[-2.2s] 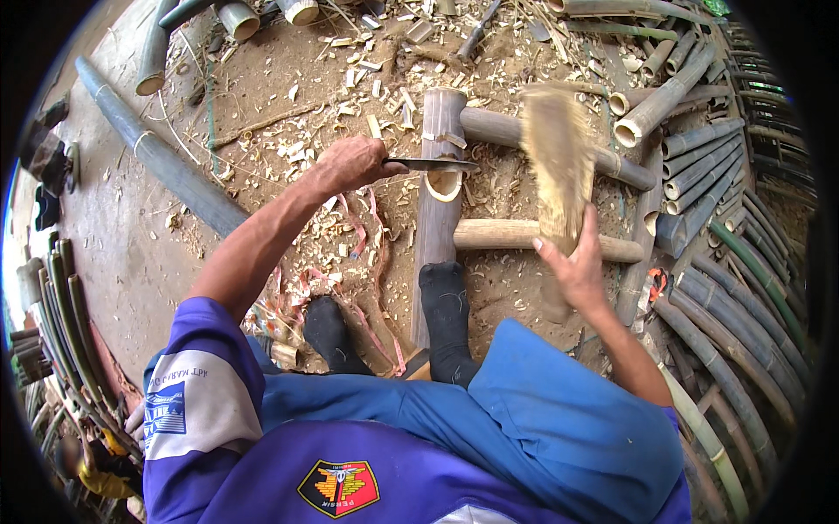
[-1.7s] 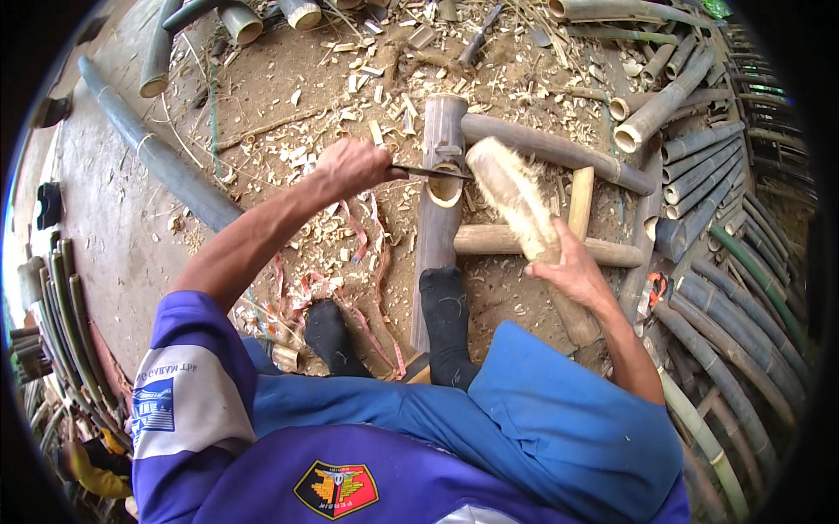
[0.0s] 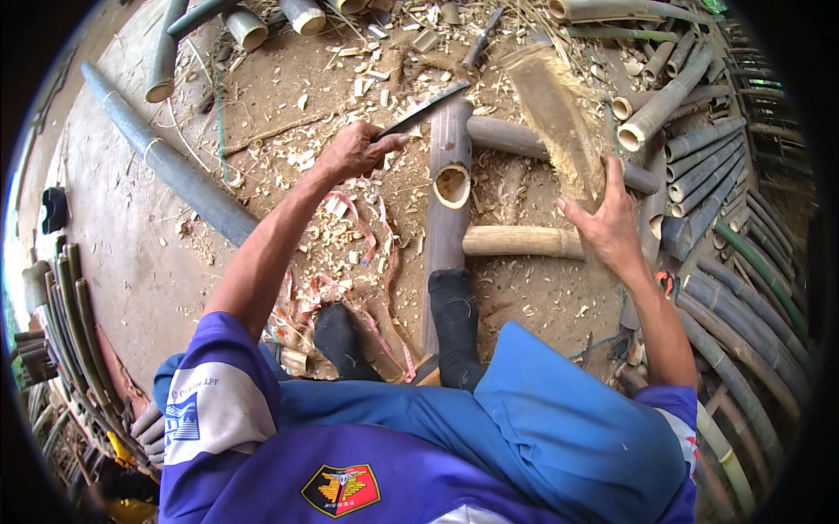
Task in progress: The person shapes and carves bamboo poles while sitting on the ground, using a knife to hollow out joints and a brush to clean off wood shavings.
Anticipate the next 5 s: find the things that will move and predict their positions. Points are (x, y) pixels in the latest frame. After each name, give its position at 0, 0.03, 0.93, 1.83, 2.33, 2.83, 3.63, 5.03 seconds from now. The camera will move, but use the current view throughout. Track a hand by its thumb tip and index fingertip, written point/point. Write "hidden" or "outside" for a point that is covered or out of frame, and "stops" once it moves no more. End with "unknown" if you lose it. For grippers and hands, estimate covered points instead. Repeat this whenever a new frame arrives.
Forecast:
straight knife with black handle: (409, 119) (413, 125) (400, 162) (384, 167) (389, 204) (394, 202) (367, 142) (338, 133)
frayed wooden mallet: (572, 155) (571, 156) (515, 172) (462, 188) (505, 159) (471, 223) (490, 145) (552, 279)
left hand: (404, 140)/(389, 158) (406, 142)/(387, 161) (387, 173)/(353, 173) (386, 175)/(362, 172) (365, 207)/(358, 204) (357, 202)/(350, 203) (375, 160)/(363, 168) (232, 233)/(225, 232)
right hand: (564, 201)/(595, 156) (562, 203)/(595, 158) (499, 214)/(532, 151) (458, 204)/(465, 144) (495, 196)/(512, 141) (498, 217)/(471, 188) (510, 171)/(505, 135) (581, 353)/(605, 347)

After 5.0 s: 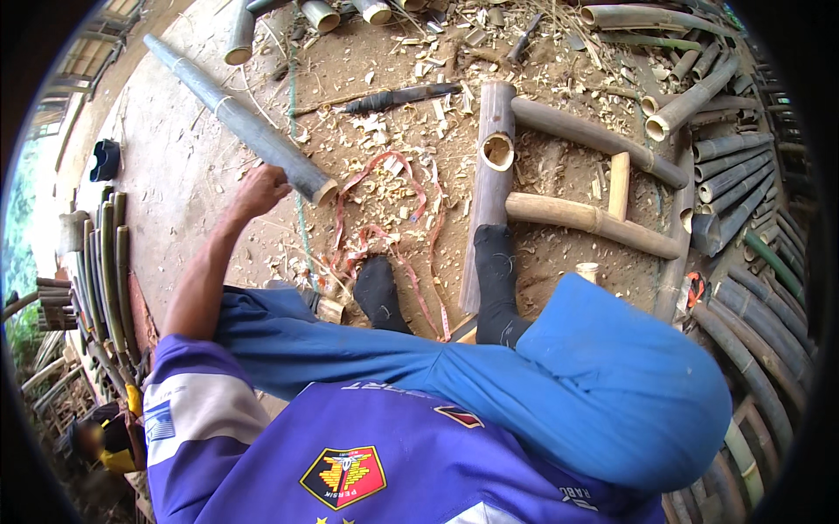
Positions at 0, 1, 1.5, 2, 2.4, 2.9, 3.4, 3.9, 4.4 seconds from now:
straight knife with black handle: (400, 96) (400, 96) (400, 96) (400, 96) (400, 96) (421, 94) (357, 76) stops
frayed wooden mallet: (587, 272) hidden hidden hidden hidden (566, 310) (568, 318) (569, 326) (569, 326)
curved carving knife with wrapped handle: hidden (606, 376) (606, 376) (606, 376) (606, 376) (606, 376) (606, 376) (606, 376) (616, 360)
left hand: (291, 184)/(284, 183) (475, 211)/(462, 222) (493, 199)/(466, 200) (468, 142)/(464, 150) (486, 173)/(486, 175) (395, 111)/(383, 90) (321, 93)/(315, 70) (366, 118)/(358, 107) (396, 114)/(393, 97)
right hand: (614, 342)/(637, 339) (580, 322)/(598, 319) (572, 315)/(590, 311) (561, 310)/(581, 305) (582, 330)/(594, 322) (549, 261)/(554, 255) (569, 326)/(579, 317) (572, 414)/(575, 416) (607, 366)/(605, 371)

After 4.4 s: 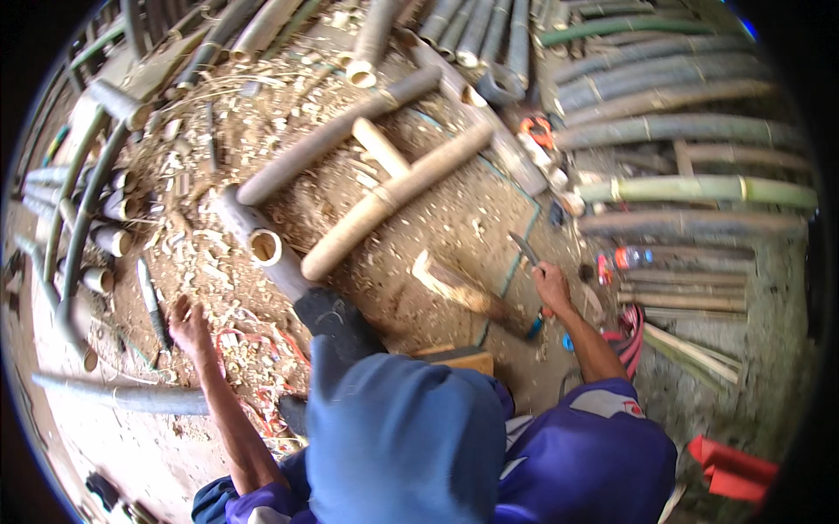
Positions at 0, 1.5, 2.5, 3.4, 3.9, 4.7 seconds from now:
curved carving knife with wrapped handle: (532, 257) hidden (309, 236) (288, 251) (277, 293) (295, 291)
left hand: (193, 305)/(181, 293) (274, 476)/(274, 488) (344, 241)/(352, 194) (314, 218)/(251, 179) (286, 339)/(253, 300) (298, 339)/(282, 332)
right hand: (530, 270)/(534, 273) (435, 265)/(432, 237) (344, 238)/(343, 232) (313, 213)/(306, 210) (275, 276)/(272, 291) (284, 264)/(287, 285)

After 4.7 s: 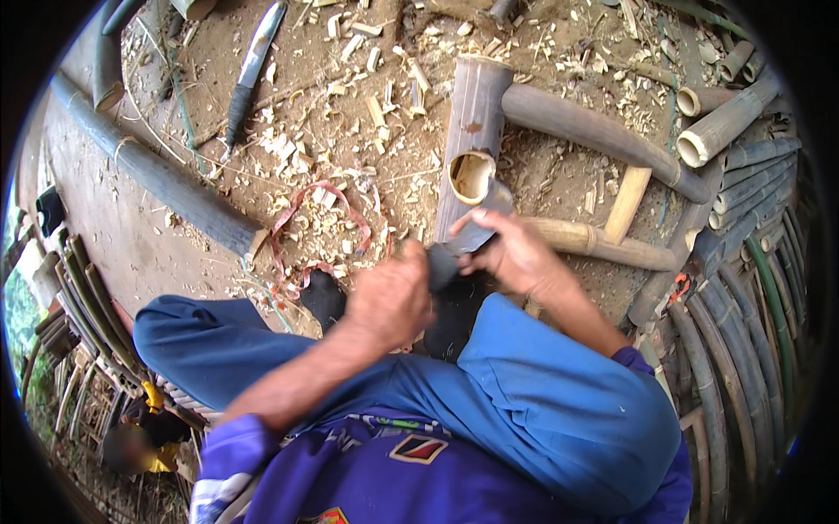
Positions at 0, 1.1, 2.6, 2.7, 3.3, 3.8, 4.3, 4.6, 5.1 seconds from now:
curved carving knife with wrapped handle: (459, 249) (620, 199) (411, 220) (413, 209) (428, 240) (480, 251) (415, 204) (427, 199) (445, 192)
left hand: (416, 290)/(405, 264) (520, 235)/(515, 207) (398, 266)/(374, 245) (387, 250)/(364, 232) (367, 261)/(363, 250) (477, 301)/(446, 280) (377, 240)/(363, 214) (429, 202)/(425, 203) (542, 237)/(591, 211)
right hand: (475, 214)/(454, 231) (670, 176)/(634, 171) (435, 187)/(418, 192) (447, 179)/(429, 181) (456, 221)/(428, 223) (481, 210)/(473, 231) (454, 180)/(429, 188) (477, 173)/(449, 170) (541, 205)/(546, 195)

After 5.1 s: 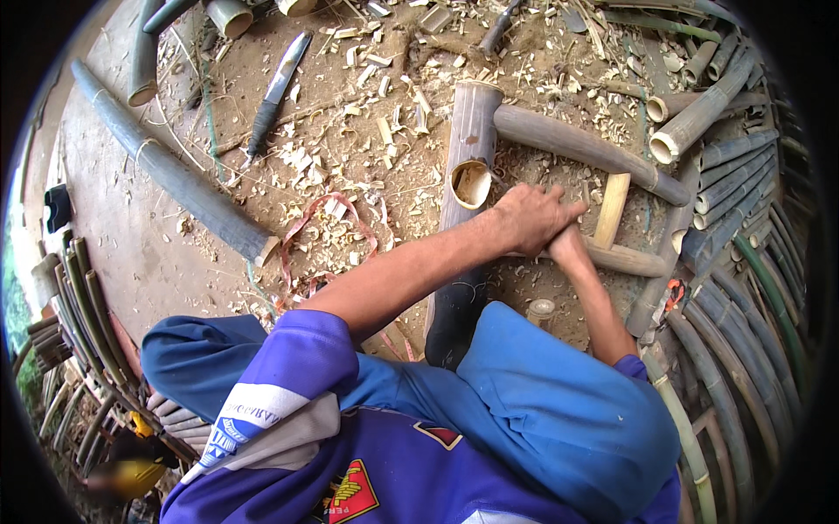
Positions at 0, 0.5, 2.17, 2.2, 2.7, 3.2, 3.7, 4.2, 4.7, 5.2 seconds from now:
curved carving knife with wrapped handle: (451, 198) (465, 194) (478, 206) (481, 209) (468, 236) (452, 268) (405, 214) (468, 259) (485, 221) (500, 185)
left hand: (540, 241)/(581, 212) (530, 184)/(528, 117) (528, 248)/(553, 194) (534, 248)/(554, 193) (521, 260)/(546, 213) (406, 305)/(409, 255) (369, 247)/(367, 236) (462, 301)/(445, 284) (424, 187)/(417, 193) (541, 238)/(585, 221)
right hand: (535, 216)/(539, 208) (512, 158)/(520, 152) (516, 248)/(503, 220) (522, 249)/(509, 221) (505, 259)/(498, 219) (480, 239)/(461, 241) (441, 190)/(423, 203) (471, 223)/(468, 251) (470, 177)/(450, 176) (522, 218)/(527, 204)

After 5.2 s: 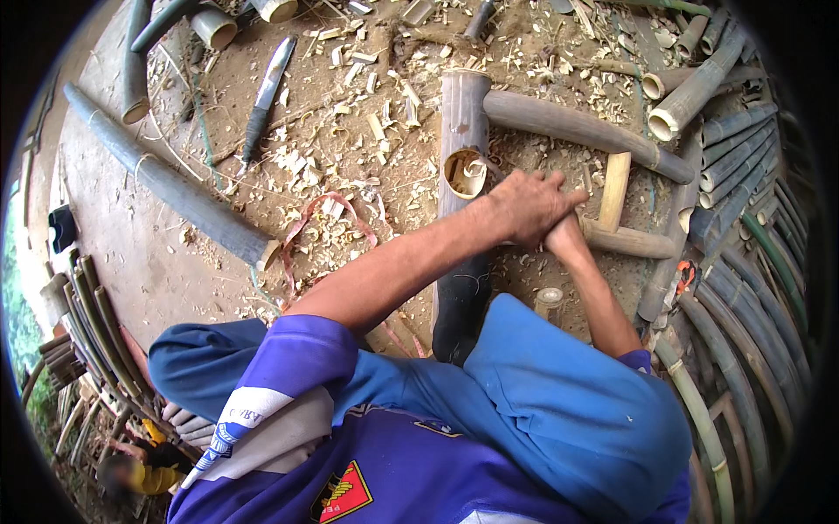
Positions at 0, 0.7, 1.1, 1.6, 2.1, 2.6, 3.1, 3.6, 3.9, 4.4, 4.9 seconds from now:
curved carving knife with wrapped handle: (496, 173) (484, 185) (486, 204) (470, 196) (466, 210) (461, 231) (433, 222) (506, 245) (584, 117) (570, 45) (570, 45)
dark metal chisel: (480, 18) (480, 18) (480, 18) (480, 18) (480, 18) (480, 18) (480, 18) (480, 18) (480, 18) (480, 18) (520, 149)
left hand: (541, 224)/(585, 203) (549, 179)/(536, 97) (541, 247)/(573, 177) (514, 257)/(556, 206) (519, 251)/(548, 191) (446, 288)/(444, 212) (381, 252)/(373, 241) (510, 297)/(476, 270) (613, 266)/(556, 121) (757, 186)/(679, 90) (531, 163)/(573, 130)
right hand: (521, 205)/(526, 191) (535, 168)/(527, 153) (528, 233)/(521, 206) (510, 258)/(505, 220) (495, 238)/(498, 207) (479, 223)/(459, 219) (458, 210)/(431, 219) (500, 204)/(496, 235) (564, 72)/(578, 98) (471, 19)/(486, 33) (581, 164)/(543, 206)

